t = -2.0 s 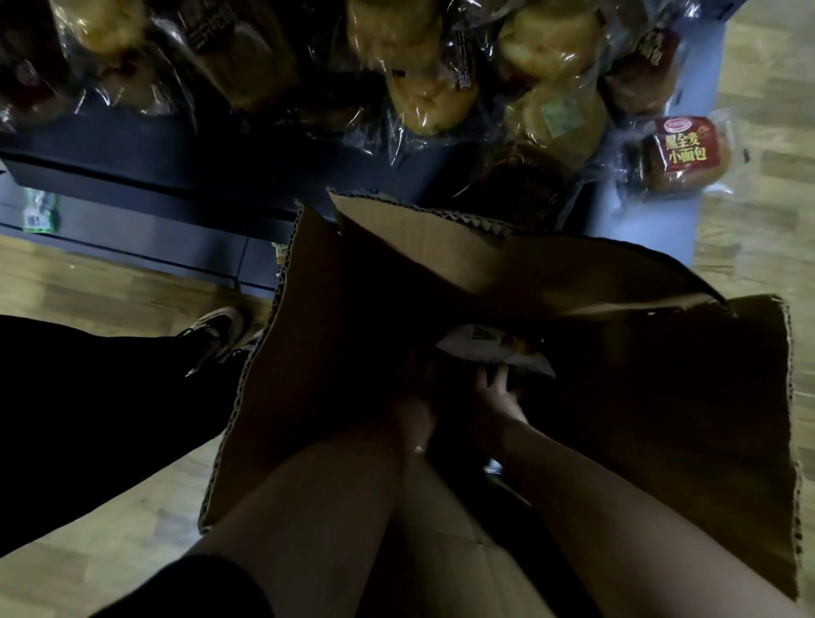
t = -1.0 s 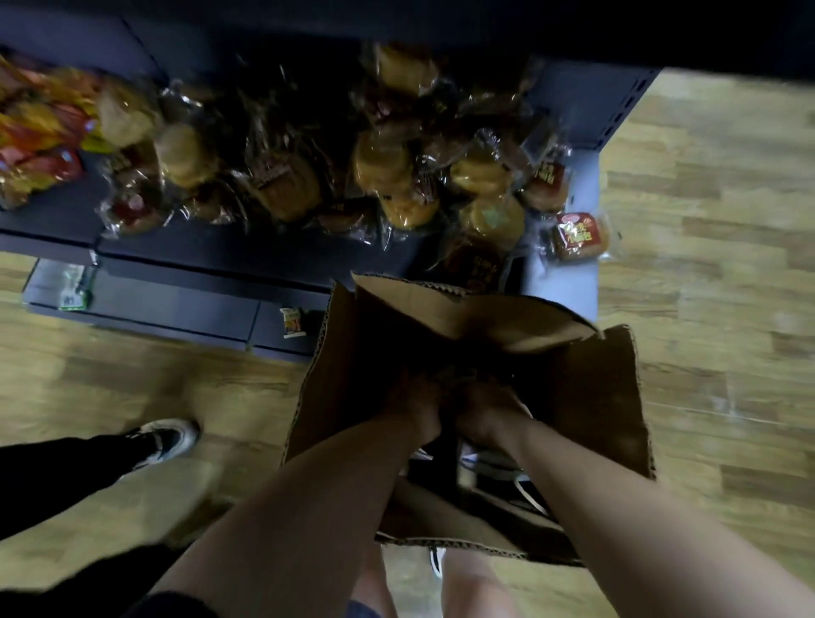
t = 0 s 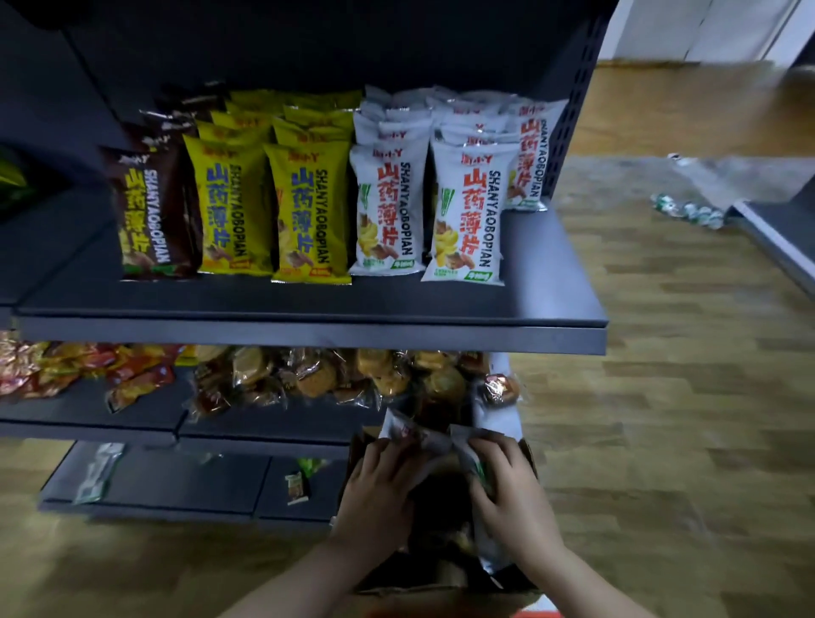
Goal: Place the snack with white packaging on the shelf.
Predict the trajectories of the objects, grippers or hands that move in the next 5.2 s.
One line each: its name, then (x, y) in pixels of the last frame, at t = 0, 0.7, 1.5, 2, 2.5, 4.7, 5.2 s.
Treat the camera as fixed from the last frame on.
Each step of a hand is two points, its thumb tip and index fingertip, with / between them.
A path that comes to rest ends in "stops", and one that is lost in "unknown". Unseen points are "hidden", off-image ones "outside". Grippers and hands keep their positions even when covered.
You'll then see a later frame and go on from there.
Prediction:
white yam chip bag: (407, 452) (381, 356) (571, 173) (567, 149) (543, 142) (537, 113) (537, 113)
white yam chip bag: (483, 491) (477, 409) (608, 249) (622, 225) (601, 220) hidden hidden
left hand: (409, 503)/(432, 447) (377, 390)/(408, 343) (556, 201)/(581, 140) (559, 176)/(575, 123) (534, 185)/(542, 129) unknown
right hand: (469, 475)/(466, 445) (461, 384)/(470, 342) (615, 211)/(636, 174) (639, 188)/(658, 159) (612, 183)/(624, 158) unknown

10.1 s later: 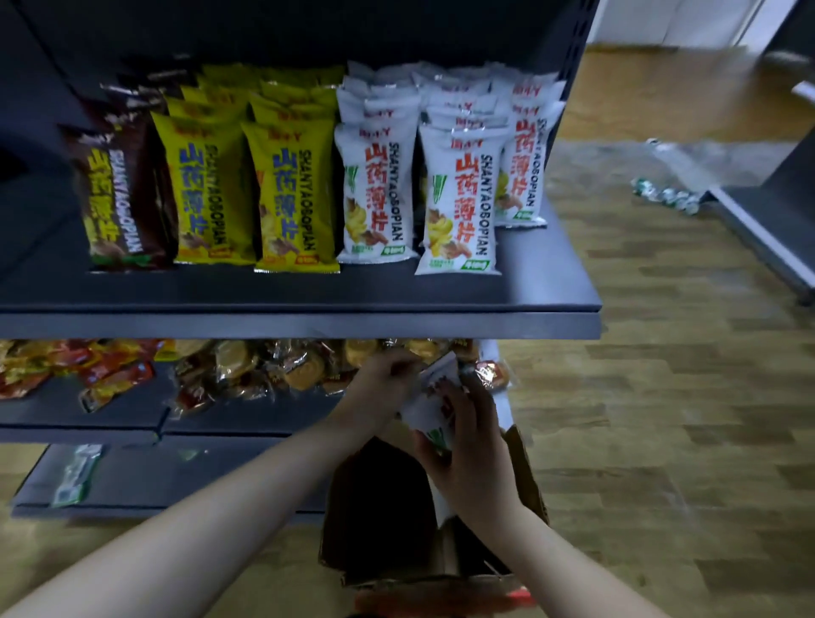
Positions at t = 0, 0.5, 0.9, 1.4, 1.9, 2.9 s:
white yam chip bag: (436, 410) (449, 379) (507, 229) (542, 167) (526, 154) (527, 166)
left hand: (420, 370)/(422, 382) (429, 291)/(447, 302) (455, 222)/(459, 178) (470, 262)/(484, 173) (473, 233)/(482, 161) (478, 226)/(478, 152)
right hand: (415, 433)/(443, 378) (437, 367)/(468, 316) (496, 223)/(536, 180) (541, 141)/(570, 106) (511, 149)/(546, 120) (492, 204)/(534, 145)

